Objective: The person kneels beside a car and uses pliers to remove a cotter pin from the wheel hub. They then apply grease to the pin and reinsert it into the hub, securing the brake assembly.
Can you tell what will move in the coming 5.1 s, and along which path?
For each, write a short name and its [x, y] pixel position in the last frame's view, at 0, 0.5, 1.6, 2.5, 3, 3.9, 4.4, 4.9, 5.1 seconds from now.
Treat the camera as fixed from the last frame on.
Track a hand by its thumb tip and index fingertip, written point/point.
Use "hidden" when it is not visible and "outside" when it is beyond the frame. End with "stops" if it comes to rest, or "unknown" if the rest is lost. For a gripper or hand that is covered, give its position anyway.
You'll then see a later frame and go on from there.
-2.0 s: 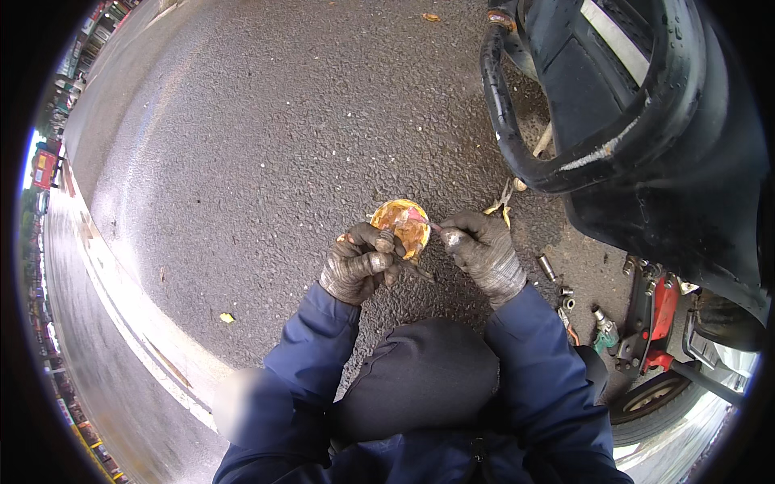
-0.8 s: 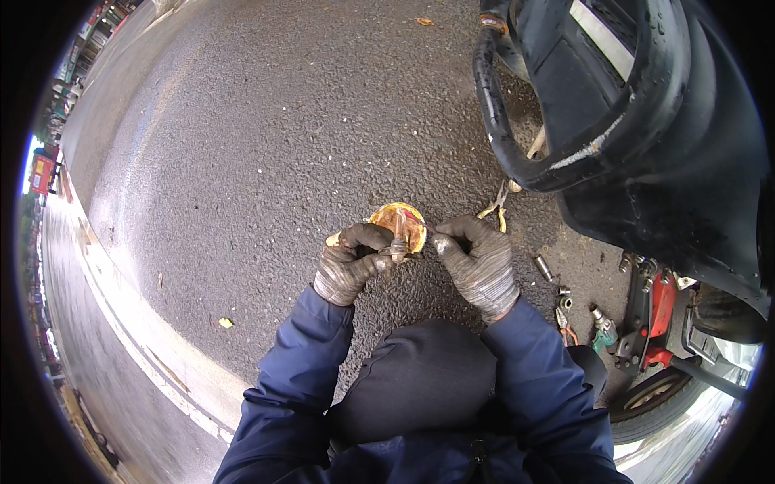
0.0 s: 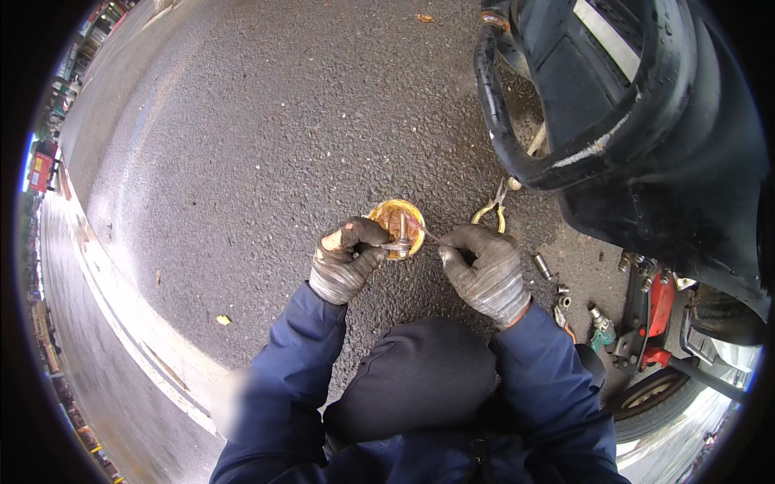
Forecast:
metal caliper bracket with slide pins: [395, 244] [396, 241] [392, 243] [342, 245] [358, 234] [676, 324] [715, 308] [712, 286] [708, 279]
metal brake caliper: hidden hidden hidden hidden hidden [707, 277] [676, 248] [669, 241] [670, 243]
left hand: [389, 254]/[383, 244] [385, 247]/[388, 238] [377, 251]/[386, 241] [330, 245]/[326, 236] [348, 246]/[342, 234] [670, 329]/[676, 321] [689, 235]/[675, 211] [680, 253]/[663, 223] [679, 255]/[666, 225]
right hand: [447, 252]/[448, 244] [442, 258]/[439, 236] [445, 236]/[444, 230] [403, 237]/[405, 235] [416, 249]/[421, 241] [659, 340]/[680, 321] [704, 316]/[705, 306] [714, 296]/[713, 285] [715, 295]/[709, 275]

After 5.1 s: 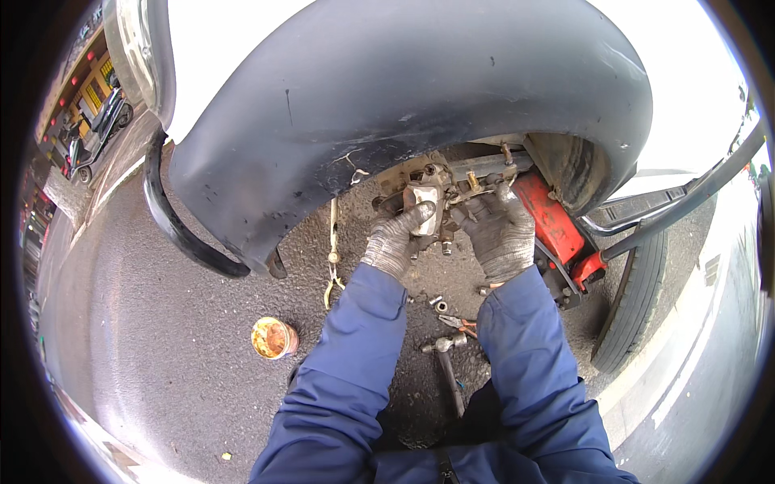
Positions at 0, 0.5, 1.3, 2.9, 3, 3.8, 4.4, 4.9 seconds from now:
metal caliper bracket with slide pins: [486, 186] [520, 194] [513, 210] [484, 193] [484, 193] [476, 196] [478, 197] [483, 200]
metal brake caliper: [424, 204] [448, 204] [475, 212] [468, 217] [468, 217] [462, 212] [472, 216] [482, 217]
left hand: [427, 207]/[414, 195] [466, 210]/[430, 189] [481, 220]/[464, 190] [485, 216]/[462, 189] [483, 213]/[464, 188] [479, 232]/[451, 189] [472, 222]/[456, 195] [473, 230]/[455, 202]
right hand: [506, 188]/[490, 181] [548, 189]/[527, 179] [520, 187]/[510, 199] [471, 194]/[492, 197] [470, 194]/[492, 197] [488, 199]/[505, 188] [489, 192]/[489, 170] [504, 193]/[489, 175]

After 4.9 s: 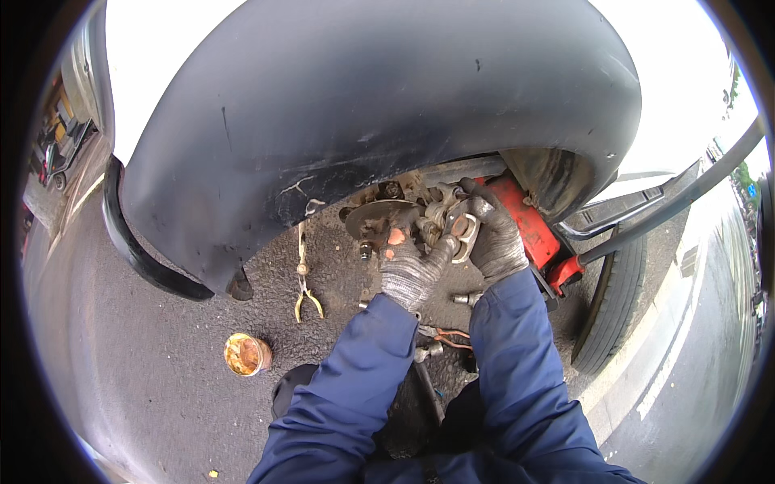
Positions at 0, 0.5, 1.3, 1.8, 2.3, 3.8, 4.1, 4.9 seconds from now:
metal brake caliper: [455, 229] [454, 227] [452, 230] [453, 233] [453, 236] [466, 232] [477, 230] [450, 219]
left hand: [446, 243]/[427, 213] [439, 239]/[421, 216] [430, 233]/[421, 218] [431, 234]/[422, 222] [434, 234]/[427, 205] [444, 228]/[436, 202] [466, 238]/[459, 205] [406, 267]/[395, 245]
right hand: [479, 204]/[463, 184] [470, 198]/[459, 182] [462, 200]/[455, 185] [463, 200]/[452, 182] [464, 208]/[448, 181] [480, 209]/[466, 188] [492, 214]/[469, 198] [456, 207]/[462, 192]

